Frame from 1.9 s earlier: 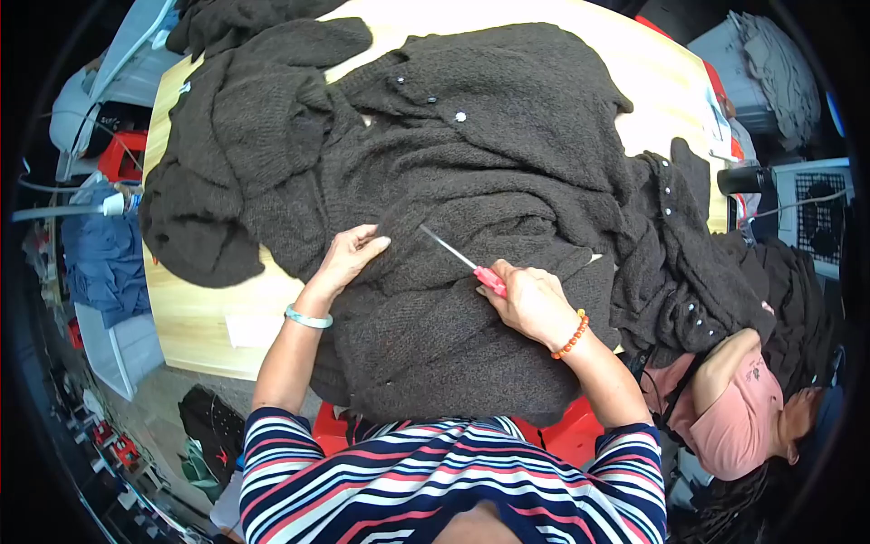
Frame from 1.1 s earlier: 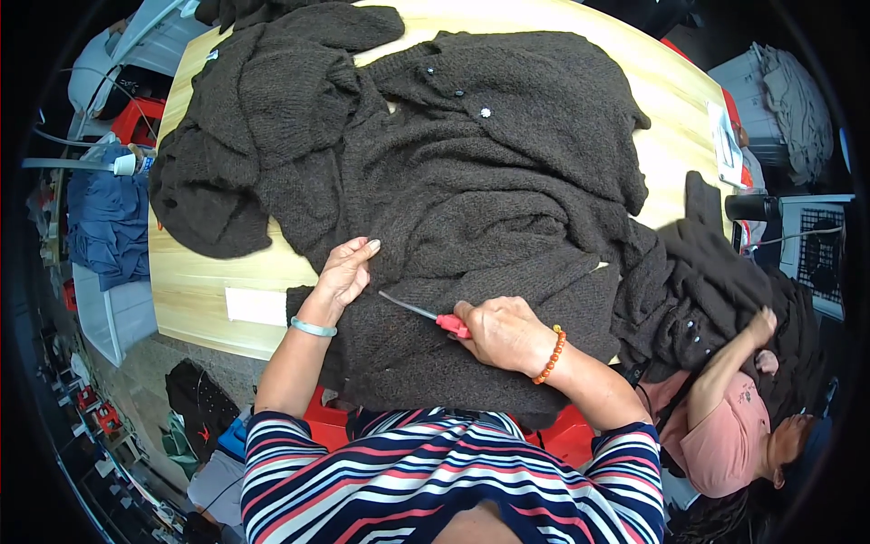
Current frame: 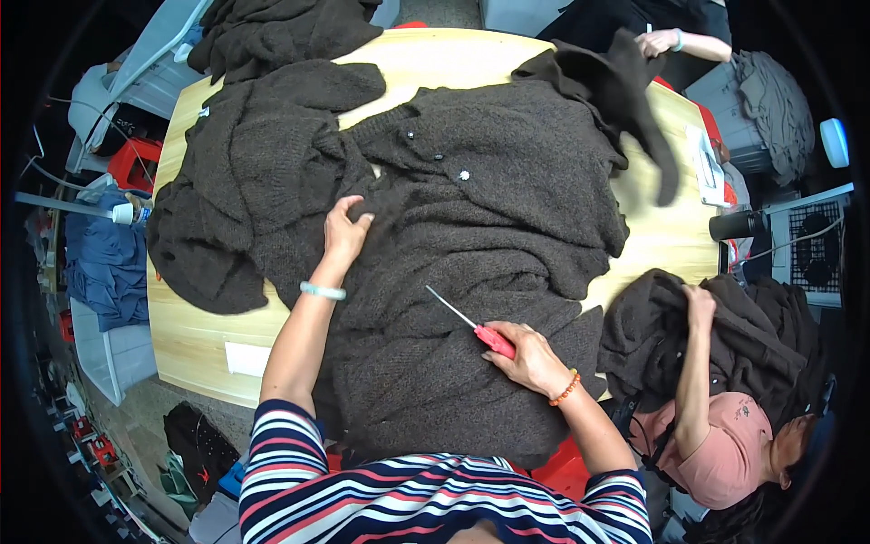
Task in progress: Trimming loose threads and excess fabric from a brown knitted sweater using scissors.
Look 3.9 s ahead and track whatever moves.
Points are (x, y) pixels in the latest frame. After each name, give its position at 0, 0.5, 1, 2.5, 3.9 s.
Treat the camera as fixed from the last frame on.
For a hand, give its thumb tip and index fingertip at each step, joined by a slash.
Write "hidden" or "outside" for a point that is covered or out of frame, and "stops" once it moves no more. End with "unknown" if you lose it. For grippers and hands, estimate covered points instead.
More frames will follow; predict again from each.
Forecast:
red-handled thread trimming tool: (478, 329) (559, 328) (579, 344) (524, 409) (537, 363)
brown knitted buttoned sweater: (455, 238) (472, 275) (493, 269) (495, 282) (501, 270)
left hand: (368, 215)/(358, 198) (387, 340)/(384, 335) (424, 238)/(422, 214) (450, 329)/(448, 305) (473, 298)/(466, 264)
right hand: (489, 355)/(489, 326) (565, 347)/(570, 342) (582, 364)/(585, 358) (545, 428)/(554, 421) (553, 387)/(561, 377)

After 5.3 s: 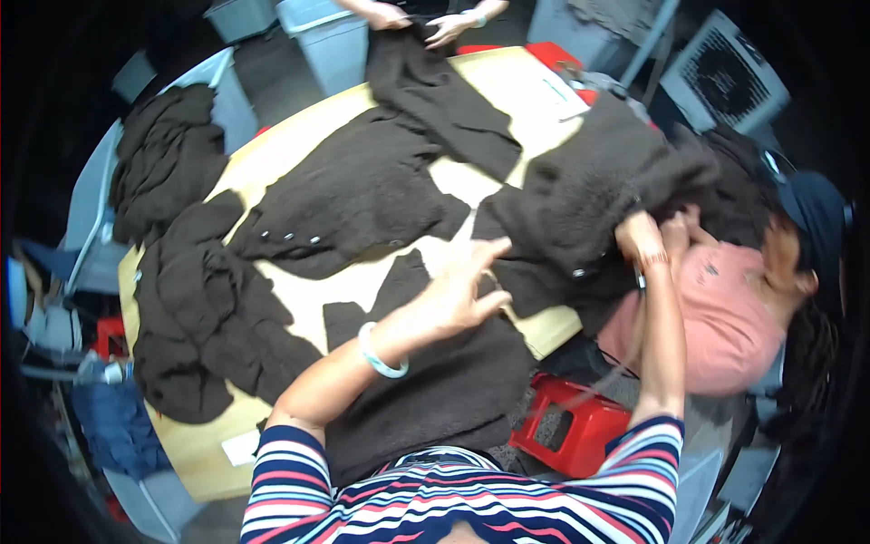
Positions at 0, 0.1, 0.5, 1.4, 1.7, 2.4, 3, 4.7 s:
red-handled thread trimming tool: (571, 239) (579, 233) (479, 284) (376, 335) (378, 338) (368, 341) (322, 328) (352, 302)
brown knitted buttoned sweater: (591, 197) (549, 204) stops
brown knitted buttoned sweater: (353, 190) (353, 190) (311, 209) (306, 260) (312, 259) (292, 266) (291, 256) (306, 243)
left hand: (505, 298)/(507, 242) (431, 306)/(427, 257) (315, 288)/(309, 259) (331, 338)/(329, 326) (282, 326)/(285, 327) (309, 337)/(311, 333) (244, 283)/(253, 275) (306, 292)/(311, 293)
right hand: (610, 232)/(615, 218) (575, 252)/(580, 233) (489, 311)/(484, 281) (400, 345)/(395, 332) (397, 348)/(388, 333) (390, 352)/(380, 337) (346, 338)/(341, 324) (372, 316)/(378, 308)

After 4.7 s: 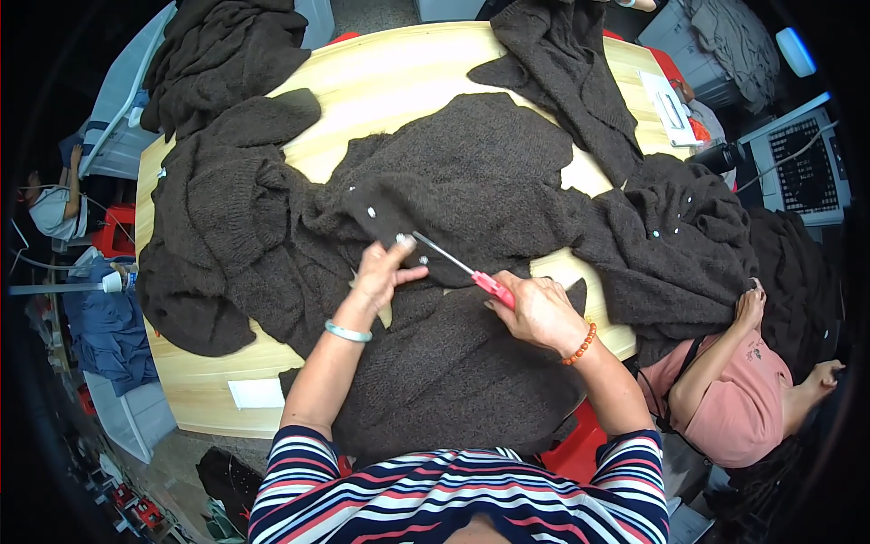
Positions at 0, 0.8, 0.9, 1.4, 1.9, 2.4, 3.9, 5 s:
red-handled thread trimming tool: (476, 275) (501, 273) (506, 277) (432, 317) (486, 274) (545, 225) (440, 303) (395, 308)
brown knitted buttoned sweater: (455, 190) (439, 188) (439, 189) (450, 194) (546, 200) (479, 232) (428, 272) (424, 261)
left hand: (407, 235)/(412, 236) (412, 212)/(406, 185) (349, 225)/(336, 189) (373, 194)/(382, 181) unknown
right hand: (495, 300)/(502, 292) (516, 297)/(522, 286) (520, 300)/(525, 290) (461, 333)/(459, 315) (615, 260)/(626, 227) (588, 248)/(564, 218) (474, 312)/(464, 297) (424, 320)/(421, 307)

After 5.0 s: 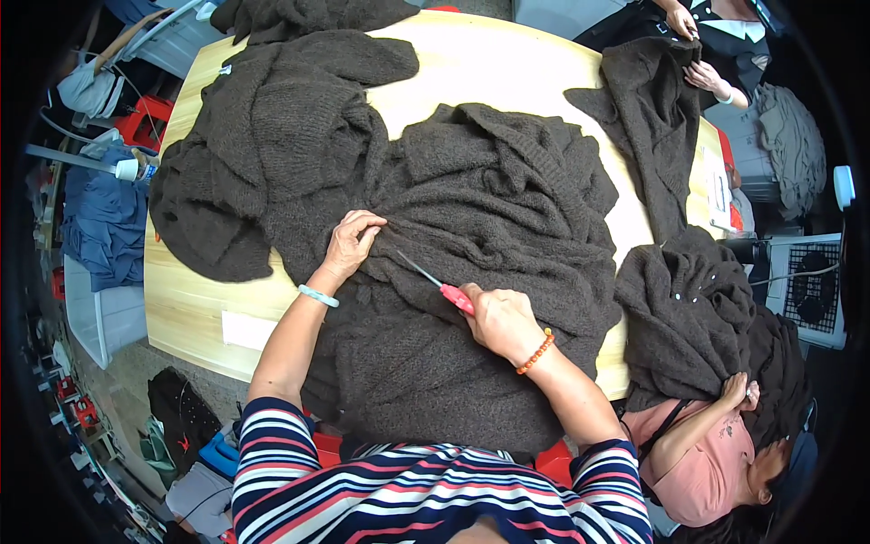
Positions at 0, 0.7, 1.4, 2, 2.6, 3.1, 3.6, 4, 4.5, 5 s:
red-handled thread trimming tool: (443, 288) (480, 313) (472, 303) (413, 303) (428, 299) (428, 317) (465, 318) (452, 288) (515, 308) (561, 323)
brown knitted buttoned sweater: (476, 252) (472, 256) (472, 253) (480, 258) (480, 260) (485, 270) (491, 260) (536, 301) (674, 264) (657, 293)
brown knitted buttoned sweater: (489, 150) (489, 150) (489, 150) (489, 150) (489, 150) (489, 150) (489, 150) (489, 150) (489, 150) (493, 184)
left hand: (376, 231)/(381, 223) (403, 284)/(414, 261) (361, 247)/(362, 229) (351, 252)/(361, 240) (348, 241)/(354, 233) (372, 253)/(379, 251) (391, 251)/(403, 241) (594, 433)/(637, 424) (611, 422)/(628, 409) (451, 230)/(454, 198)
right hand: (468, 308)/(469, 295) (505, 332)/(502, 316) (489, 323)/(488, 305) (437, 325)/(444, 309) (451, 326)/(457, 311) (450, 341)/(457, 326) (489, 339)/(496, 333) (489, 314)/(500, 277) (722, 381)/(732, 367) (560, 352)/(574, 322)

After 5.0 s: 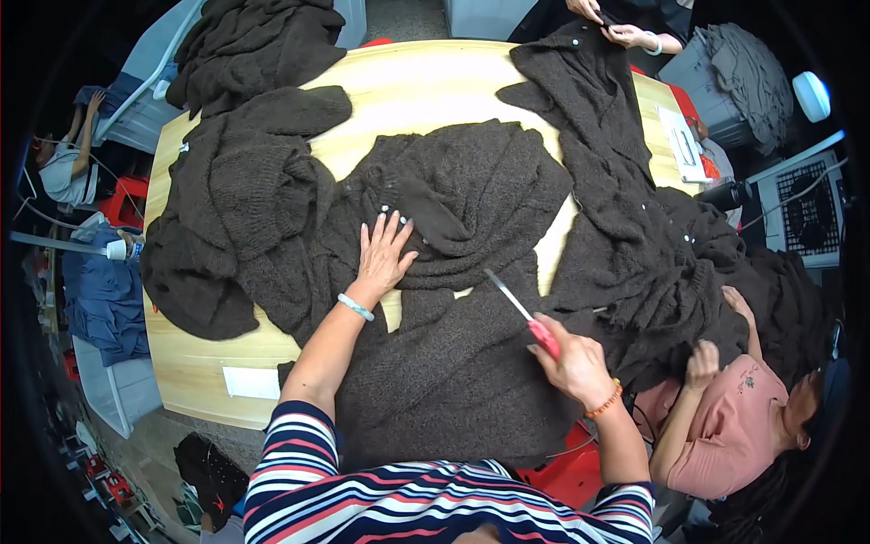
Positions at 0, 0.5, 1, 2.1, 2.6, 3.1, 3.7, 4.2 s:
red-handled thread trimming tool: (531, 321) (436, 253) (486, 202) (500, 242) (500, 268) (460, 250) (474, 254) (468, 252)
left hand: (414, 254)/(410, 223) (417, 259)/(410, 231) (391, 211)/(378, 201) (401, 205)/(373, 179) (454, 263)/(457, 233) (437, 270)/(454, 238) (435, 267)/(453, 239) (408, 198)/(404, 195)
right hand: (536, 350)/(545, 317) (448, 276)/(459, 265) (486, 232)/(488, 219) (500, 271)/(504, 253) (507, 291)/(510, 271) (472, 273)/(485, 264) (483, 281)/(494, 267) (478, 277)/(487, 261)

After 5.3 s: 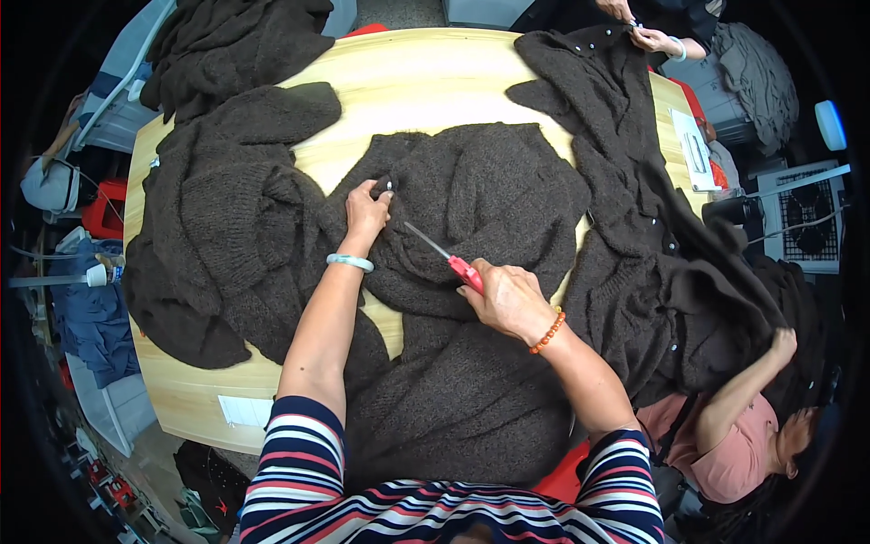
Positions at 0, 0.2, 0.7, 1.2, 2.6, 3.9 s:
red-handled thread trimming tool: (451, 258) (473, 248) (488, 246) (527, 319) (562, 435) (577, 368)
brown knitted buttoned sweater: (455, 215) (469, 221) (481, 239) (494, 243) (524, 313) (530, 284)
left hand: (391, 191)/(381, 184) (433, 254)/(430, 246) (398, 222)/(391, 211) (463, 170)/(463, 163) (472, 355)/(478, 339) (529, 302)/(524, 308)
right hand: (467, 289)/(480, 277) (480, 279)/(493, 268) (495, 280)/(500, 259) (530, 348)/(535, 322) (569, 455)/(575, 438) (580, 399)/(591, 389)

